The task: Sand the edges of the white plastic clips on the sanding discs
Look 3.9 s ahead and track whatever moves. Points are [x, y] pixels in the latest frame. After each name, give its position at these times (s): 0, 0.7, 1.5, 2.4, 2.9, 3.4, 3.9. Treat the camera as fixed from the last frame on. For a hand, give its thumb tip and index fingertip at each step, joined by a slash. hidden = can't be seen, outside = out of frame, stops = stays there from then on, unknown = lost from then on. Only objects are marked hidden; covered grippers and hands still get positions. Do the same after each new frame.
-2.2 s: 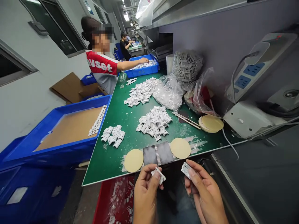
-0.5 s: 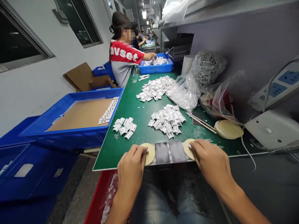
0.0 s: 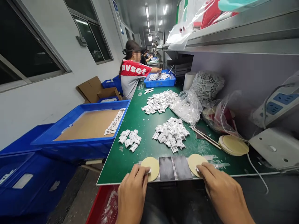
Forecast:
white plastic clip: [149, 170] [152, 164] [151, 161] [149, 158] [149, 159] [130, 190] [134, 170]
white plastic clip: [198, 169] [197, 165] [194, 159] [193, 156] [195, 158] [216, 172] [214, 164]
left hand: [147, 166]/[150, 166] [148, 171]/[152, 172] [149, 164]/[151, 163] [148, 166]/[149, 168] [146, 166]/[148, 168] [132, 188]/[133, 183] [134, 170]/[131, 159]
right hand: [206, 167]/[197, 163] [206, 172]/[199, 169] [201, 165]/[195, 160] [201, 164]/[199, 164] [203, 165]/[200, 166] [218, 175]/[214, 166] [212, 166]/[209, 156]

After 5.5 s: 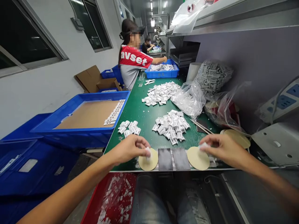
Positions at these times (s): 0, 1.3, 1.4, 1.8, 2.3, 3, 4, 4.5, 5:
white plastic clip: hidden [131, 123] [132, 122] [110, 120] [135, 160] [146, 159] [149, 155] [148, 158] [149, 161]
white plastic clip: hidden [138, 124] [140, 124] [144, 118] [179, 155] [199, 157] [192, 151] [195, 159] [198, 162]
left hand: [151, 154]/[149, 152] [134, 121]/[133, 119] [134, 118]/[134, 117] [108, 120]/[116, 116] [137, 157]/[144, 146] [147, 159]/[149, 157] stops
right hand: [201, 147]/[201, 148] [139, 128]/[138, 124] [140, 129]/[139, 124] [139, 120]/[141, 117] [182, 160]/[180, 152] [203, 159]/[196, 157] [197, 157]/[193, 157] [201, 161]/[196, 159] [202, 161]/[199, 158]

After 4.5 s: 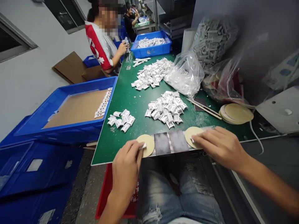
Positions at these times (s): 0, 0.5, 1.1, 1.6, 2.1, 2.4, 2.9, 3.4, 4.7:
white plastic clip: [143, 146] [145, 148] [145, 138] [144, 140] [145, 151] [146, 148] [144, 150] [144, 162] [135, 136]
white plastic clip: [193, 140] [197, 142] [197, 132] [205, 133] [200, 143] [200, 141] [199, 145] [198, 156] [210, 128]
left hand: [142, 147]/[144, 145] [144, 146]/[146, 145] [143, 149]/[145, 146] [142, 141]/[141, 140] [144, 148]/[146, 147] [143, 147]/[145, 148] [142, 146]/[145, 147] [140, 160]/[142, 162] [137, 137]/[136, 131]
right hand: [199, 141]/[194, 139] [201, 140]/[197, 138] [203, 140]/[202, 141] [210, 132]/[205, 131] [207, 140]/[201, 139] [206, 139]/[201, 138] [204, 138]/[199, 138] [210, 154]/[201, 151] [210, 129]/[206, 121]

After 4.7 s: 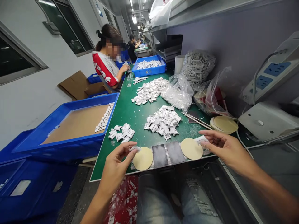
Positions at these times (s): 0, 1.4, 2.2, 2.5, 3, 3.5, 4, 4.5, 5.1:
white plastic clip: [135, 149] [140, 165] [159, 147] [150, 148] [136, 148] [153, 118] hidden hidden hidden
white plastic clip: [201, 140] [194, 159] [175, 153] [183, 145] [195, 133] [162, 118] hidden hidden hidden
white plastic clip: hidden hidden hidden hidden hidden hidden [128, 126] [126, 125] [122, 128]
white plastic clip: hidden hidden hidden hidden hidden hidden [132, 131] [145, 128] [212, 169]
left hand: [137, 150]/[136, 144] [144, 162]/[143, 164] [163, 143]/[161, 143] [165, 170]/[169, 173] [140, 148]/[138, 149] [156, 116]/[156, 114] [129, 126]/[130, 125] [129, 125]/[128, 123] [123, 129]/[120, 128]
right hand: [200, 140]/[198, 133] [191, 156]/[191, 157] [174, 143]/[173, 142] [181, 173]/[179, 181] [192, 138]/[194, 138] [161, 121]/[161, 120] [129, 135]/[132, 132] [144, 129]/[146, 130] [212, 172]/[206, 168]

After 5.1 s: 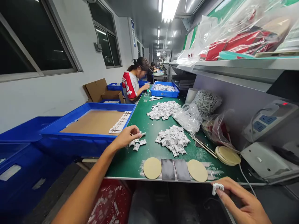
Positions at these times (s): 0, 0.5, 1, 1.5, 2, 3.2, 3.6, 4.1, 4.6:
white plastic clip: [142, 134] [144, 149] [147, 153] [145, 154] [147, 158] [152, 167] [153, 167] [152, 169] [147, 166]
white plastic clip: [218, 188] [205, 171] [209, 169] [204, 169] [196, 167] [196, 169] [197, 170] [198, 173] [215, 168]
left hand: [143, 135]/[140, 134] [148, 152]/[142, 141] [150, 153]/[141, 149] [146, 154]/[143, 153] [150, 160]/[150, 157] [150, 167]/[153, 168] [150, 166]/[154, 166] [152, 166]/[154, 167] [151, 167]/[148, 163]
right hand: [217, 191]/[212, 187] [209, 177]/[203, 169] [211, 175]/[207, 168] [207, 170]/[202, 168] [200, 169]/[199, 173] [198, 169]/[197, 172] [202, 169]/[199, 173] [205, 170]/[201, 175] [214, 168]/[209, 163]

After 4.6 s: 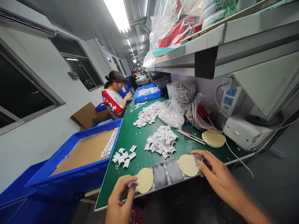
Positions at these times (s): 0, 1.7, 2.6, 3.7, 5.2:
white plastic clip: [132, 184] [139, 193] [128, 188] [138, 172] [141, 172]
white plastic clip: [198, 159] [191, 184] [200, 172] [199, 155] [188, 156]
left hand: [136, 184]/[135, 180] [140, 187]/[142, 186] [127, 189]/[133, 189] [140, 171]/[139, 166] [141, 169]/[142, 166]
right hand: [197, 160]/[192, 156] [194, 176]/[189, 174] [197, 176]/[200, 168] [195, 156]/[194, 148] [186, 156]/[185, 156]

